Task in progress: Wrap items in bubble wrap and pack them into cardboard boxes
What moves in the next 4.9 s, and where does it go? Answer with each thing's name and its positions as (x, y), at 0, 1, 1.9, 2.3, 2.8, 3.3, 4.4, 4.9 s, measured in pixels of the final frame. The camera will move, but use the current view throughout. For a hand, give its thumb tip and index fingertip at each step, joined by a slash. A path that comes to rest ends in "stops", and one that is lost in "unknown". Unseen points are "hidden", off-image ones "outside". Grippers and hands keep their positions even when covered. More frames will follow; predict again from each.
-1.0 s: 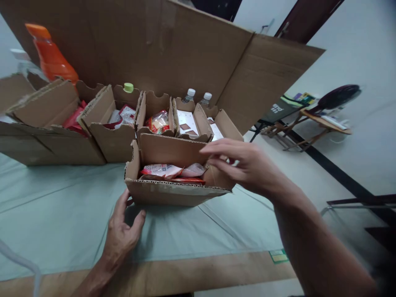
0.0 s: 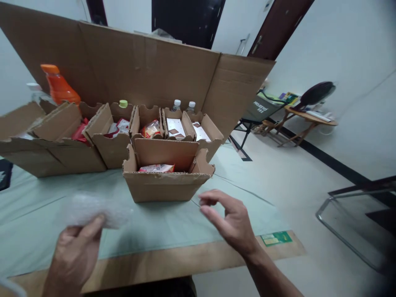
cardboard box with red snack packets: (167, 173) (242, 179) (229, 146) (224, 140) stops
bundle of bubble wrap pieces: (96, 212) (234, 246) (147, 216) (148, 212) (153, 211) (148, 204) (152, 216) (153, 216)
left hand: (103, 212)/(105, 213) (253, 258)/(249, 254) (154, 207)/(150, 199) (152, 203)/(149, 196) (150, 204)/(143, 188) (141, 198)/(139, 187) (150, 213)/(153, 194) (148, 211)/(153, 194)
right hand: (197, 206)/(196, 199) (254, 179)/(254, 168) (230, 162)/(228, 153) (248, 144)/(244, 141) (198, 139)/(199, 142) (194, 139)/(198, 136) (180, 135)/(176, 139) unknown

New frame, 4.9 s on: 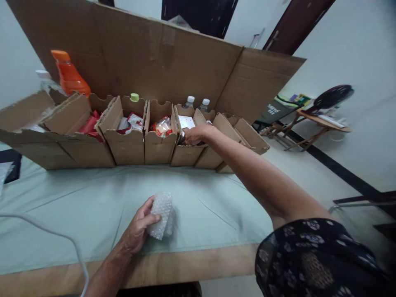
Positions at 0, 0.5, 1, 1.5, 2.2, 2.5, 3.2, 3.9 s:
bundle of bubble wrap pieces: (161, 216) (160, 212) (153, 222) (157, 213) (156, 208) (152, 203) (130, 202) (126, 196)
folded bubble wrap piece: hidden (197, 134) (150, 220) hidden hidden hidden hidden hidden
folded bubble wrap piece: hidden hidden hidden hidden (155, 119) (187, 158) hidden hidden
left hand: (161, 214)/(163, 195) (161, 212)/(160, 194) (154, 204)/(160, 192) (159, 208)/(158, 195) (158, 205)/(157, 193) (153, 203)/(151, 194) (127, 197)/(131, 193) (120, 189)/(126, 190)

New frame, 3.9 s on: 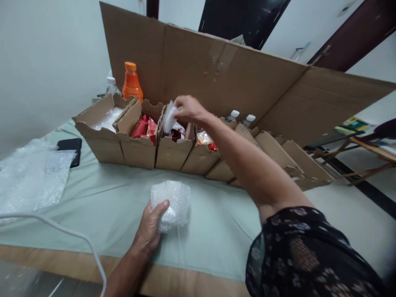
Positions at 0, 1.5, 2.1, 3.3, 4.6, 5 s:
bundle of bubble wrap pieces: (171, 205) (171, 200) (161, 200) (168, 197) (121, 219) (101, 223)
bubble wrap sheet: (109, 119) (109, 119) (109, 119) hidden (224, 199) (176, 224)
left hand: (169, 198)/(167, 197) (173, 203)/(166, 194) (170, 203)/(164, 189) (169, 200)/(165, 187) (95, 246)/(100, 209) (74, 247)/(76, 212)

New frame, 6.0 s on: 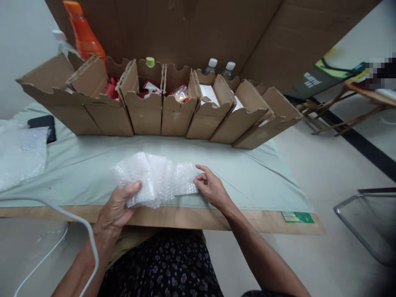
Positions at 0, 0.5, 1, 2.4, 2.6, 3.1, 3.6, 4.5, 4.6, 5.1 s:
bundle of bubble wrap pieces: (146, 179) (168, 178) (171, 177) (46, 138) (51, 136) (61, 140) (64, 136) (69, 145) stops
left hand: (142, 181)/(140, 172) (175, 179)/(168, 164) (169, 182)/(161, 173) (35, 133)/(20, 125) (47, 141)/(6, 120) (51, 136)/(33, 123) (55, 133)/(46, 126) (56, 141)/(35, 122) (78, 153)/(57, 133) (154, 195)/(158, 182)
right hand: (194, 180)/(193, 167) (193, 174)/(191, 165) (193, 176)/(192, 166) (80, 154)/(88, 146) (96, 158)/(99, 151) (100, 163)/(94, 158) (100, 162)/(93, 160) (98, 163)/(92, 161) (97, 160)/(91, 159) (245, 132)/(240, 121)

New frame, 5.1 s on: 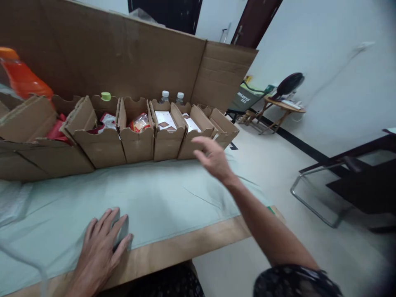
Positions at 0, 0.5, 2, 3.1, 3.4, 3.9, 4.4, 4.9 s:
cardboard box with red snack packets: (222, 130) (220, 146) (175, 160) (179, 159) (181, 153) stops
long bubble wrap strip: hidden hidden hidden hidden hidden hidden outside (82, 184)
left hand: (123, 234)/(126, 217) (124, 235)/(127, 218) (154, 189)/(145, 174) (157, 190)/(147, 172) (160, 186)/(145, 164) (105, 225)/(101, 204) (72, 241)/(77, 224) (37, 256)/(4, 245)
right hand: (196, 150)/(190, 141) (220, 145)/(224, 146) (196, 184)/(196, 177) (199, 185)/(199, 176) (197, 185)/(198, 170) (171, 200)/(166, 196) outside (99, 192)/(102, 178)

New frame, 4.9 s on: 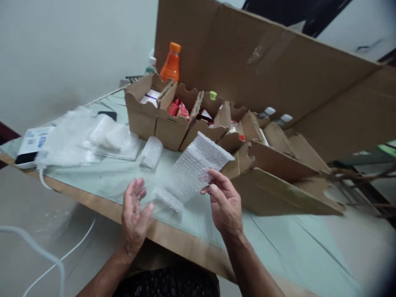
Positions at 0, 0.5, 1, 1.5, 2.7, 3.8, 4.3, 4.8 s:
cardboard box with red snack packets: (278, 180) (278, 180) (278, 180) (278, 180) (278, 180) (286, 196) (300, 203) (300, 203)
long bubble wrap strip: (194, 168) (217, 219) (222, 224) (220, 223) (193, 209) (193, 213) (212, 214) (206, 204)
small bubble wrap roll: (151, 153) (151, 153) (152, 150) (112, 111) hidden hidden hidden hidden
left hand: (151, 201)/(136, 180) (170, 207)/(169, 189) (148, 155)/(145, 146) (125, 121)/(114, 107) (170, 233)/(159, 212) (165, 244)/(178, 228) unknown
right hand: (210, 183)/(209, 171) (254, 255)/(255, 231) (255, 254)/(251, 237) (251, 251)/(251, 236) (220, 214)/(216, 195) (328, 217)/(318, 214) (216, 263)/(220, 219) (216, 264)/(218, 240)

